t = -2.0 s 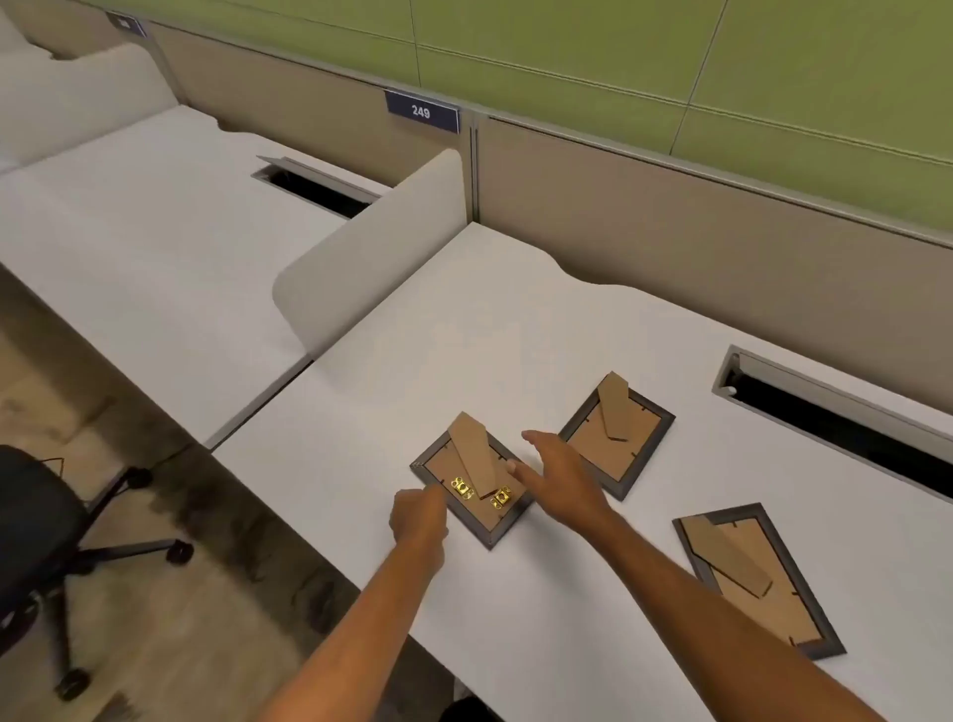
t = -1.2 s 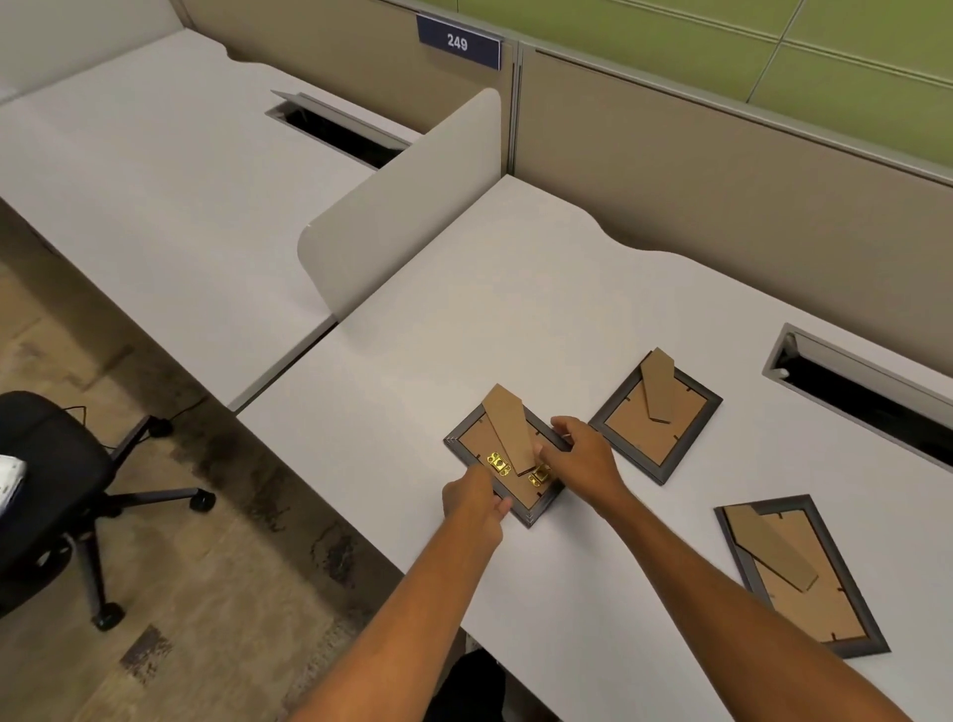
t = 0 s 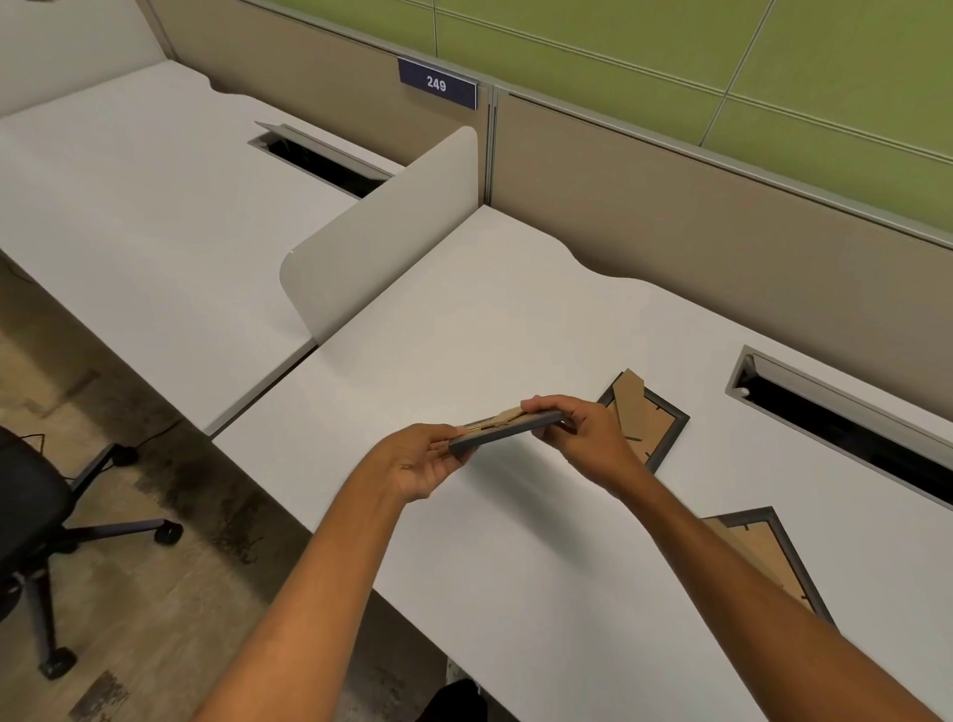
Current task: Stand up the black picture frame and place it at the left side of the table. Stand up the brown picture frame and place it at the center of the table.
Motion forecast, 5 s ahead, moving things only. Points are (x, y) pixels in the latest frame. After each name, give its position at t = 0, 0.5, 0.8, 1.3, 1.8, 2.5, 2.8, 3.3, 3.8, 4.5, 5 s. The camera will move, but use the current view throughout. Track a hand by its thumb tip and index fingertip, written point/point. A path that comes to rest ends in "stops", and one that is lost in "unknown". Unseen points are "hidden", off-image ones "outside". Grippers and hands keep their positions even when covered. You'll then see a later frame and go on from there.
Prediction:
black picture frame with flower print: (505, 427) (507, 425) (508, 432) (509, 443) (508, 443) (495, 416) (488, 400) (486, 395) stops
left hand: (465, 440)/(466, 438) (455, 388)/(455, 443) (467, 388)/(488, 434) (477, 397)/(505, 427) (466, 407)/(496, 433) (465, 370)/(485, 391) (444, 337)/(476, 377) (442, 339)/(473, 378) (401, 366)/(436, 395) (529, 431)/(548, 464) (610, 425)/(579, 419)
right hand: (540, 429)/(526, 410) (546, 415)/(538, 399) (546, 411)/(541, 404) (543, 410)/(542, 417) (545, 417)/(540, 418) (531, 403)/(524, 392) (522, 385)/(518, 378) (518, 382)/(518, 377) (523, 396)/(537, 376) (640, 435)/(649, 426) (640, 463)/(656, 450)

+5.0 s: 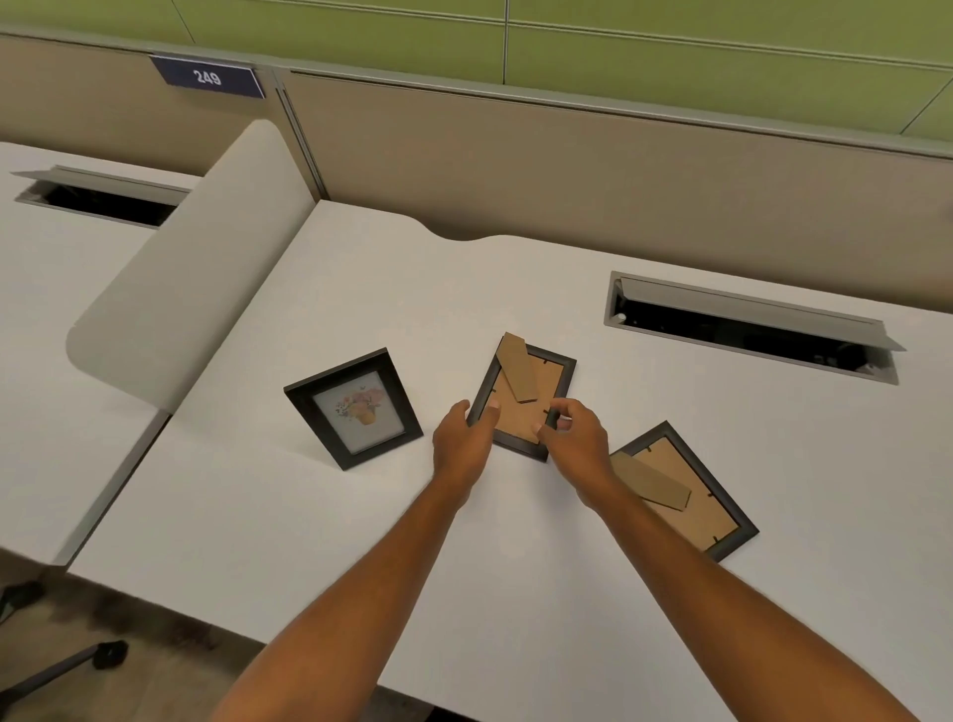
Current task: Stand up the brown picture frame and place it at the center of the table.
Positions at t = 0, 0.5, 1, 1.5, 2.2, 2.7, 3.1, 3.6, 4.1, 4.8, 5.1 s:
brown picture frame with birthday print: (524, 397) (526, 396) (533, 393) (544, 386) (549, 399) (540, 417) (529, 415) (522, 407) stops
left hand: (493, 401)/(468, 401) (488, 404)/(467, 398) (490, 416)/(494, 400) (494, 402)/(502, 392) (488, 352)/(511, 401) (499, 371)/(524, 395) (470, 355)/(499, 371) (457, 351)/(494, 371) (463, 357)/(494, 373) (456, 396)/(463, 403) (466, 425)/(462, 435)
right hand: (536, 426)/(549, 406) (536, 424)/(558, 399) (567, 406)/(577, 385) (583, 420)/(579, 383) (586, 399)/(578, 381) (576, 412)/(570, 395) (562, 405)/(558, 388) (551, 393)/(548, 378) (553, 394)/(550, 380) (555, 397)/(566, 380) (588, 391)/(593, 384)

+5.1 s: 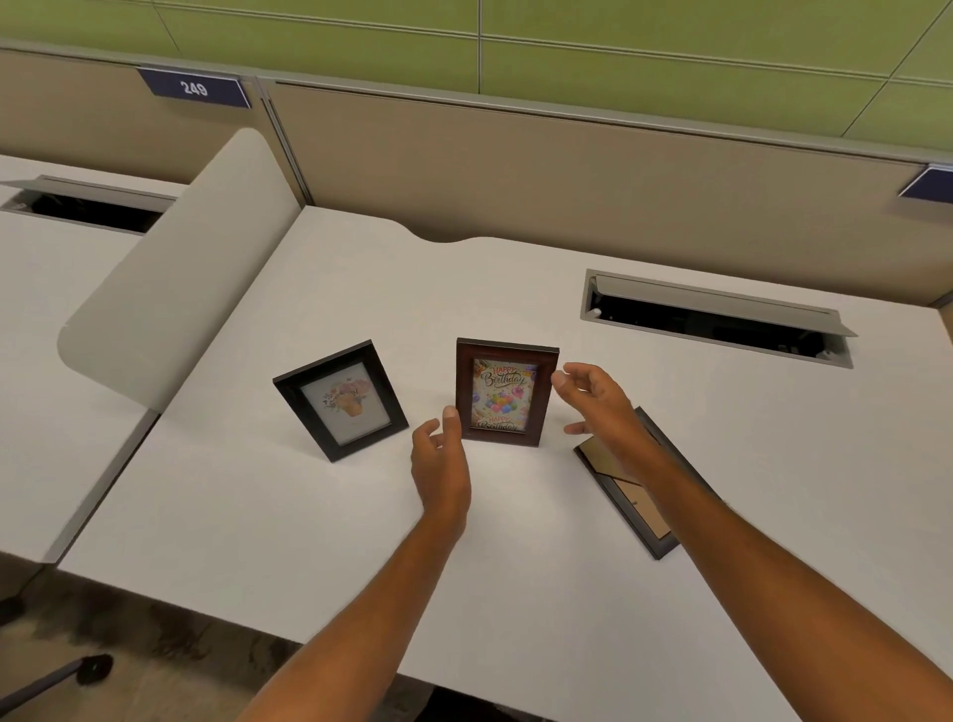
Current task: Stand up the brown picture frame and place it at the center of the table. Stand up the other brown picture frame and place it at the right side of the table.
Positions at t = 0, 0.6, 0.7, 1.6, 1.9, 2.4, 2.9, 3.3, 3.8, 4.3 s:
brown picture frame with donut print: (640, 487) (640, 487) (640, 487) (645, 478) (651, 470) (673, 454) (650, 424) (651, 435) (653, 438) (658, 445)
left hand: (449, 412)/(446, 424) (587, 473)/(585, 492) (601, 483)/(599, 500) (612, 510)/(608, 493) (599, 501)/(603, 473) (610, 461)/(622, 439) (611, 425)/(604, 427) (612, 427)/(609, 435) (617, 428)/(616, 433) (619, 433)/(627, 430)
right hand: (562, 375)/(568, 370) (683, 430)/(682, 428) (685, 449)/(689, 441) (705, 476)/(694, 450) (705, 470)/(697, 448) (722, 434)/(708, 447) (728, 418)/(712, 418) (709, 428)/(699, 430) (710, 437)/(700, 434) (688, 446)/(671, 435)

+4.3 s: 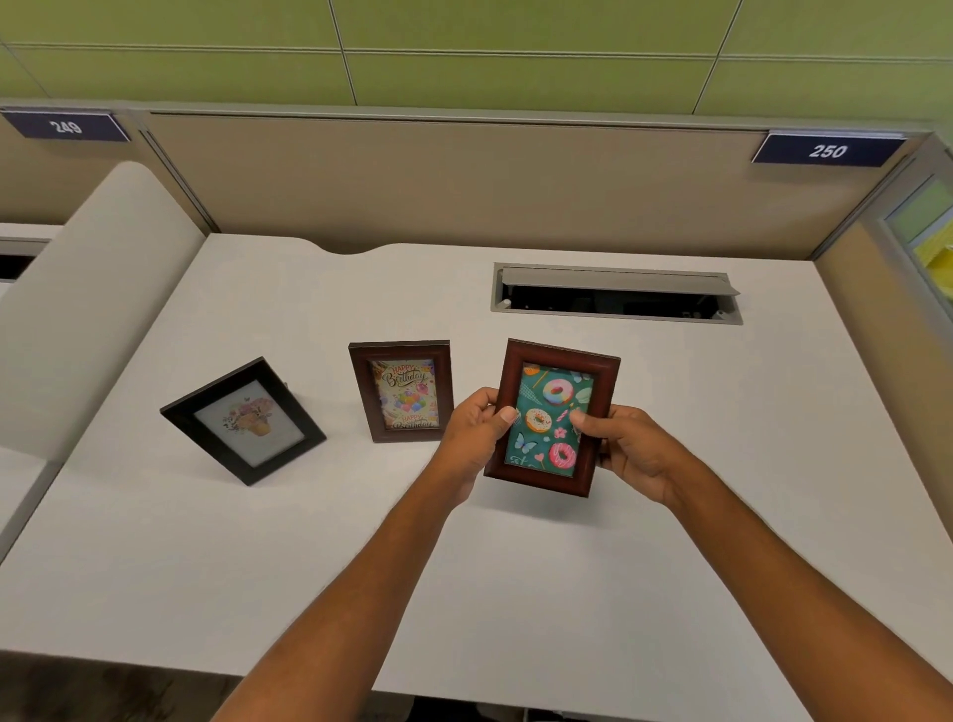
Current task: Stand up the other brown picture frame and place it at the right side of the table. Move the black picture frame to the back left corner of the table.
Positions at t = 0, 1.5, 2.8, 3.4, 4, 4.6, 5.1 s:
black picture frame with flower print: (246, 421) (246, 421) (246, 421) (244, 420) (218, 354) (204, 254) (212, 245)
left hand: (511, 413)/(518, 408) (504, 434)/(504, 402) (284, 476)/(292, 473) (146, 411)/(210, 395) (126, 331)/(177, 323) (122, 212)/(176, 219) (135, 210)/(185, 219)
right hand: (572, 414)/(563, 408) (550, 435)/(554, 404) (374, 435)/(372, 434) (256, 342)/(244, 381) (215, 281)/(222, 315) (214, 187)/(206, 216) (226, 187)/(215, 214)

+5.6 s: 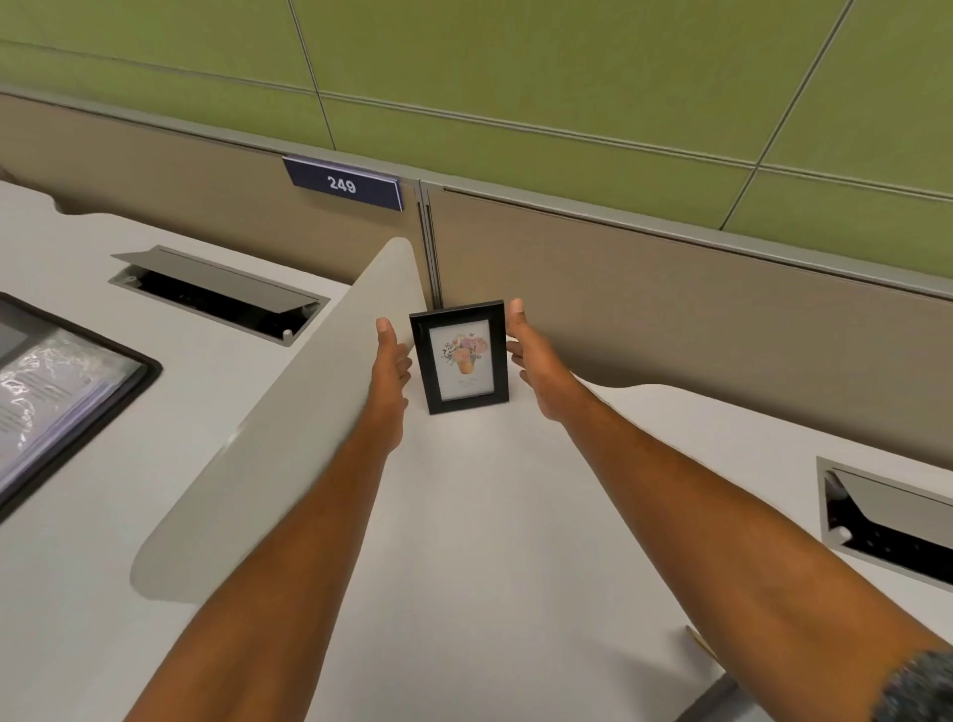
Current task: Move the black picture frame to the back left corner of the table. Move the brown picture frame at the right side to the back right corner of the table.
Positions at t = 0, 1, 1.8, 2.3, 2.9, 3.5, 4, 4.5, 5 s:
left hand: (383, 321)/(405, 342) (876, 512)/(833, 490) outside outside outside outside outside outside outside
right hand: (511, 301)/(503, 321) outside outside outside outside outside outside outside outside

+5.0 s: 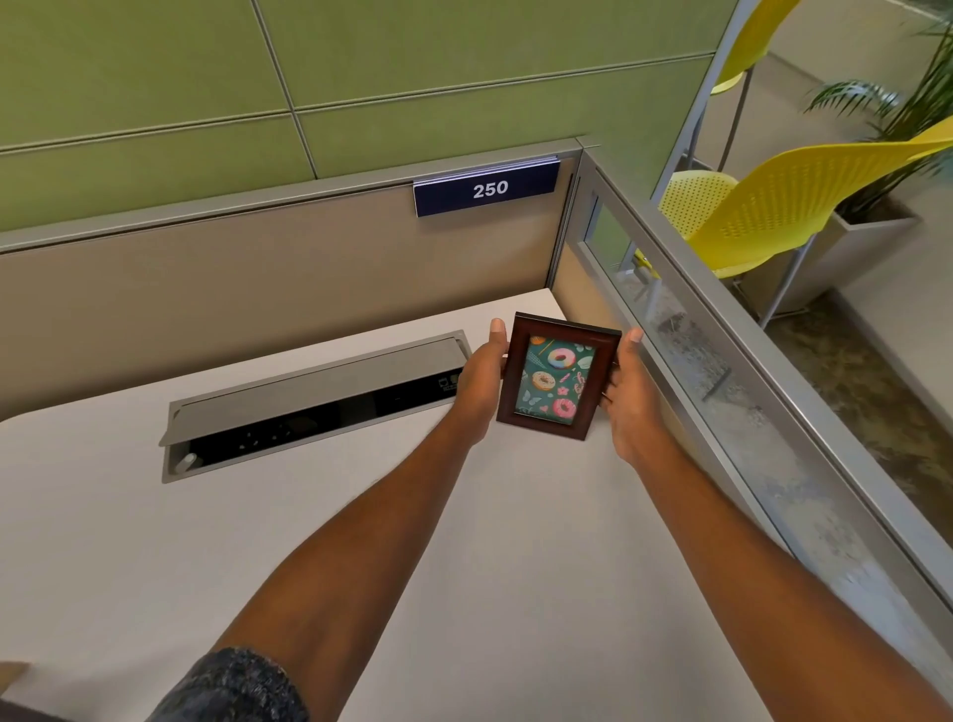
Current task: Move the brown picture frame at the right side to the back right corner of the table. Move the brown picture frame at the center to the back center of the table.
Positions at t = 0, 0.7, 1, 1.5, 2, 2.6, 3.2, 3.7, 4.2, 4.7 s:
brown picture frame with birthday print: (15, 694) (15, 694) (15, 694) (15, 694) (0, 705) (19, 648) (57, 483) (79, 403) (89, 389) (91, 391)
left hand: (495, 323)/(529, 351) (372, 512)/(392, 504) (194, 624)/(242, 625) outside outside outside outside outside outside outside
right hand: (634, 331)/(594, 343) (487, 481)/(483, 480) (324, 547)/(319, 557) (3, 670)/(45, 682) outside outside outside (6, 339)/(7, 381) (29, 327)/(29, 363) (26, 329)/(29, 363)

